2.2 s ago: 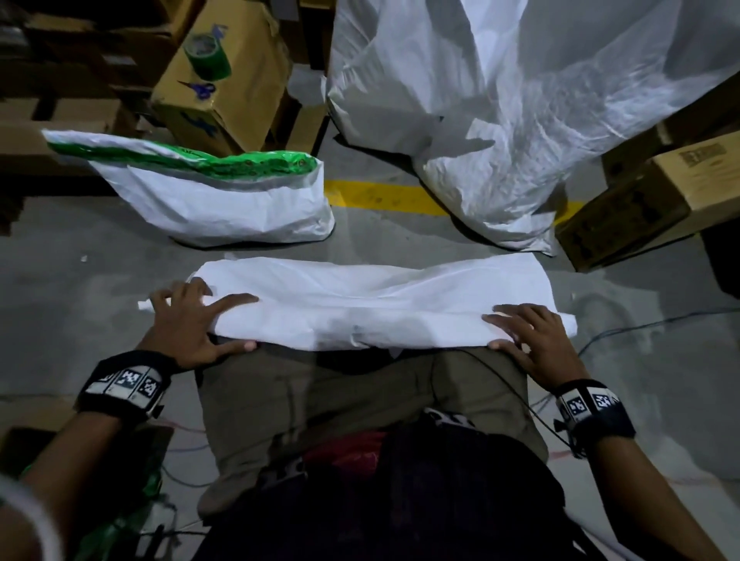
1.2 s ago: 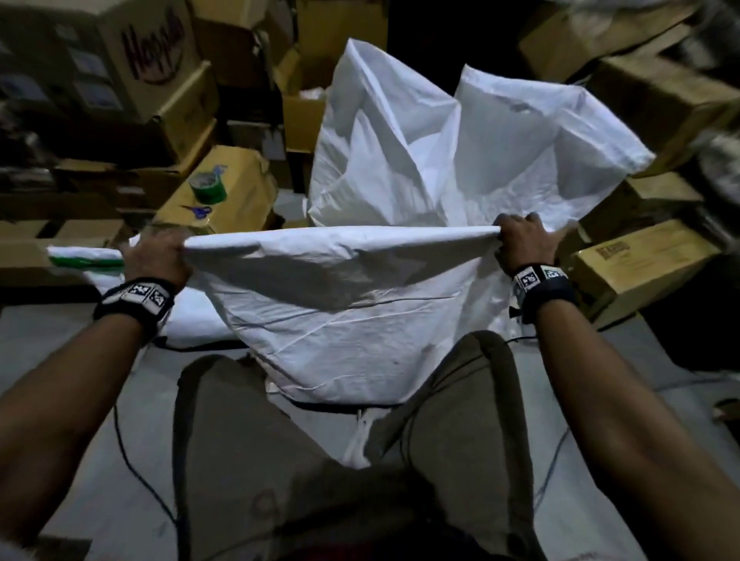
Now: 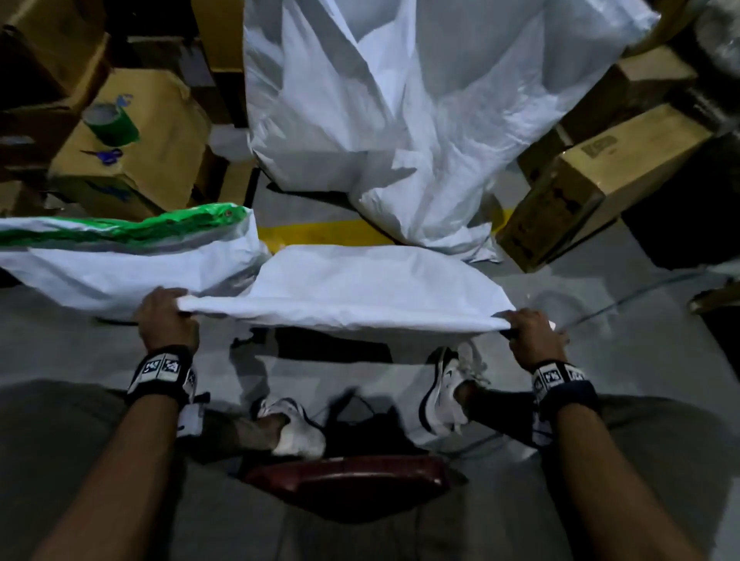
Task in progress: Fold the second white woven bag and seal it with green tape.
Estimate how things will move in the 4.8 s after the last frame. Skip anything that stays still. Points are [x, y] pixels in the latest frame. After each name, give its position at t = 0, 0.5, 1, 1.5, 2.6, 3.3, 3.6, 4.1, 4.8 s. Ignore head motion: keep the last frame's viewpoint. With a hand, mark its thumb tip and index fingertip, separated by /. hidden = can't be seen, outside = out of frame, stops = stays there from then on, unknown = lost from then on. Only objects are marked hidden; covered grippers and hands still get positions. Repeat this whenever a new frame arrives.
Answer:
white woven bag with rolled top: [364, 291] [368, 294] [373, 293] [374, 306] [368, 315] [374, 307] [370, 309] [370, 315] [379, 319]
left hand: [184, 320]/[180, 309] [182, 316]/[181, 300] [213, 319]/[215, 304] [239, 315]/[240, 305] [338, 360]/[352, 319] [322, 347]/[341, 330] [295, 341]/[304, 319] [260, 333]/[264, 319] [343, 366]/[360, 321]
right hand: [518, 351]/[496, 326] [524, 335]/[513, 314] [505, 321]/[506, 305] [497, 324]/[504, 335] [404, 361]/[398, 365] [497, 350]/[479, 324] [507, 351]/[487, 331] [463, 354]/[461, 329] [420, 342]/[422, 342]

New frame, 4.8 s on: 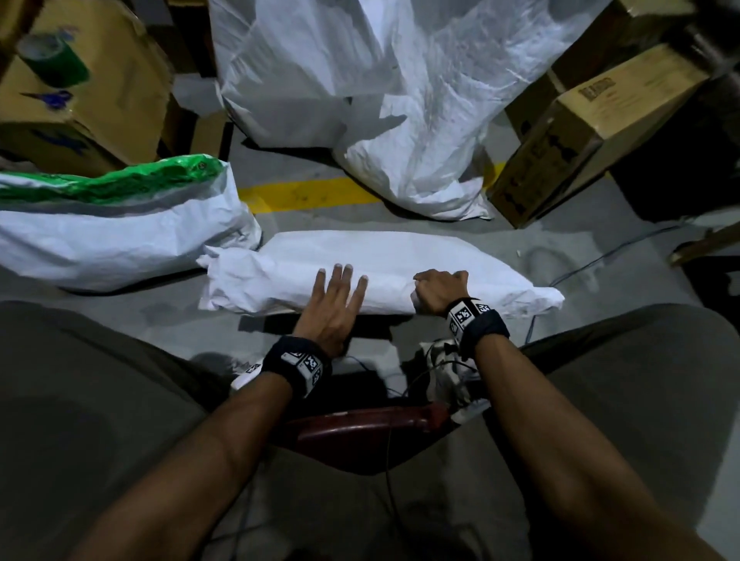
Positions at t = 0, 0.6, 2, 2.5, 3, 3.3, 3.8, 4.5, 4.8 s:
white woven bag with rolled top: [376, 273] [372, 287] [379, 274] [391, 281] [387, 294] [378, 294] [380, 306] [362, 302] [368, 290]
left hand: [340, 323]/[357, 275] [323, 340]/[334, 316] [182, 259]/[187, 253] [249, 247]/[240, 266] [245, 280]/[236, 288] [217, 253]/[175, 252] [306, 309]/[302, 287] [258, 294]/[255, 272] [240, 270]/[236, 252]
right hand: [419, 295]/[421, 295] [382, 313]/[393, 296] [457, 273]/[450, 261] [446, 284]/[432, 269] [426, 290]/[426, 282] [410, 299]/[416, 292] [428, 301]/[426, 276] [456, 285]/[454, 272] [488, 266]/[478, 254]

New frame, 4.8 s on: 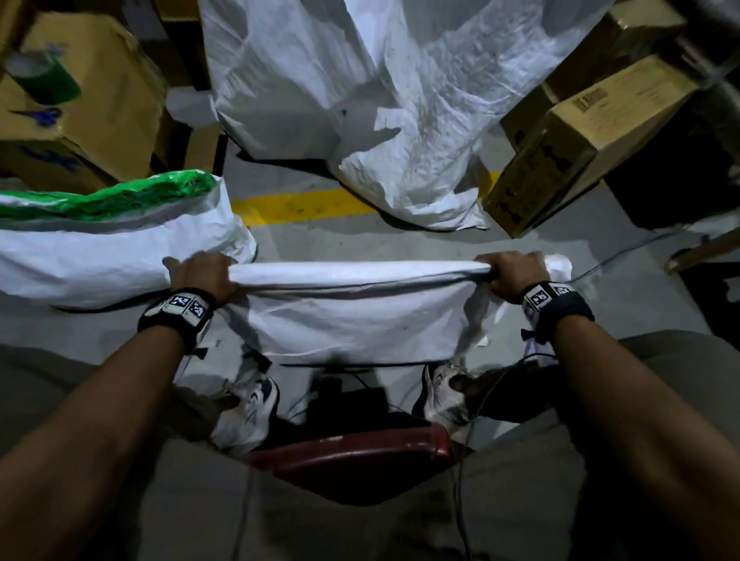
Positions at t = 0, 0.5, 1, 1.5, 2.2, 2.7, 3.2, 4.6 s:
white woven bag with rolled top: [364, 307] [356, 276] [352, 307] [343, 311] [337, 307] [339, 315] [337, 322] [328, 304]
left hand: [232, 289]/[229, 270] [206, 283]/[207, 267] [221, 328]/[210, 328] [209, 330]/[202, 328] [289, 335]/[289, 283] [325, 329]/[317, 322] [314, 307]/[309, 315] [272, 313]/[278, 291]
right hand: [486, 281]/[475, 268] [497, 271]/[489, 251] [464, 283]/[470, 287] [417, 344]/[392, 291] [396, 300]/[383, 295] [373, 320]/[375, 313] [371, 323]/[362, 296] [425, 313]/[420, 265]

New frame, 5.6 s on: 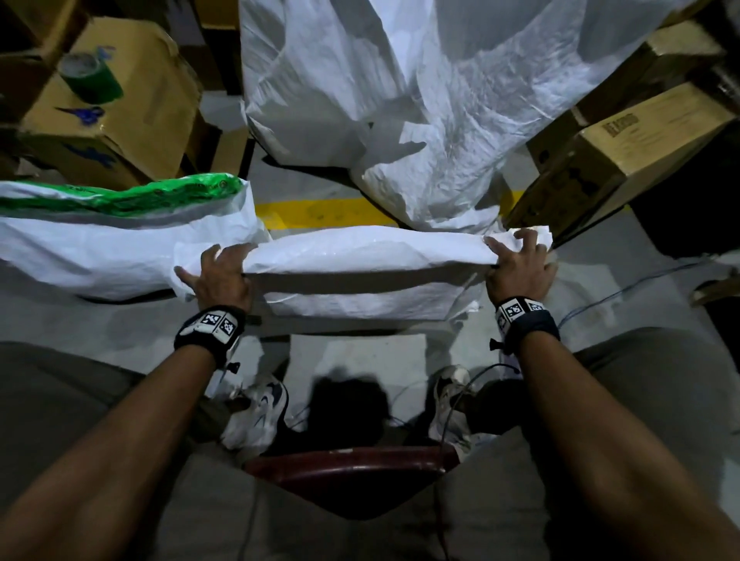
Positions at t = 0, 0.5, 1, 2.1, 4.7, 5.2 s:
white woven bag with rolled top: [364, 272] [356, 310] [352, 323] [353, 267] hidden hidden
left hand: [244, 283]/[249, 250] [277, 331]/[295, 318] [269, 346]/[289, 332] [309, 259]/[319, 246] unknown
right hand: [495, 273]/[490, 244] [411, 338]/[403, 288] [400, 333]/[387, 302] [430, 275]/[410, 253] unknown

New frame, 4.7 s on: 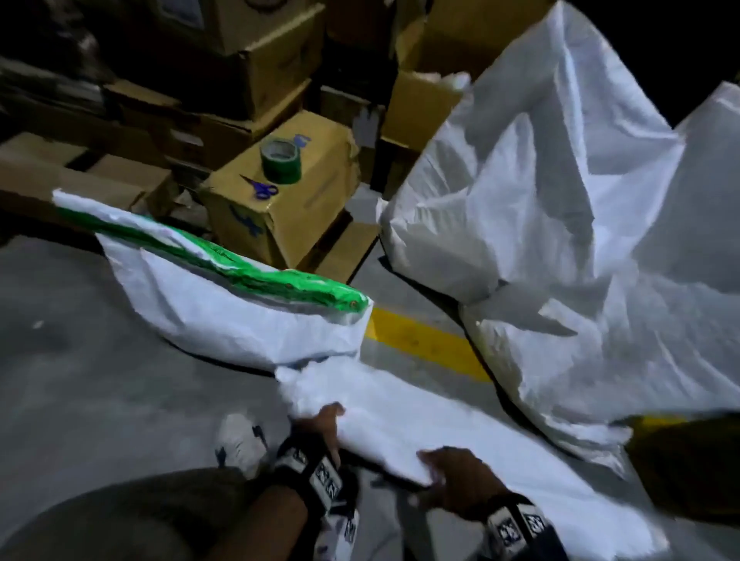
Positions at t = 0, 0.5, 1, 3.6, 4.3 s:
green tape roll: [281, 161] hidden hidden [367, 552] [383, 546]

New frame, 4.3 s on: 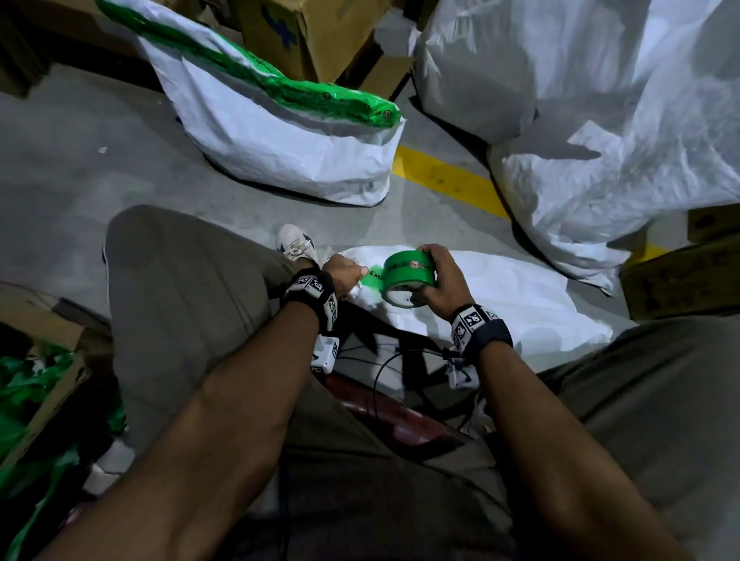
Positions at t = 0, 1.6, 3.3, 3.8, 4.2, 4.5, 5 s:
white woven bag with rolled top: [480, 298] [447, 302] [446, 295] [436, 287] [436, 286] [431, 286] [421, 287]
green tape roll: [408, 278] [463, 325] [384, 270] [350, 254] [359, 245] [365, 238] [368, 235]
left hand: [360, 273]/[352, 284] [352, 292]/[357, 295] [350, 251]/[369, 266] [356, 224]/[356, 237] [331, 238]/[322, 253] unknown
right hand: [416, 296]/[422, 257] [440, 296]/[451, 302] [366, 267]/[391, 265] [332, 277]/[358, 246] [356, 271]/[377, 243] [369, 260]/[382, 233] [370, 258]/[387, 230]

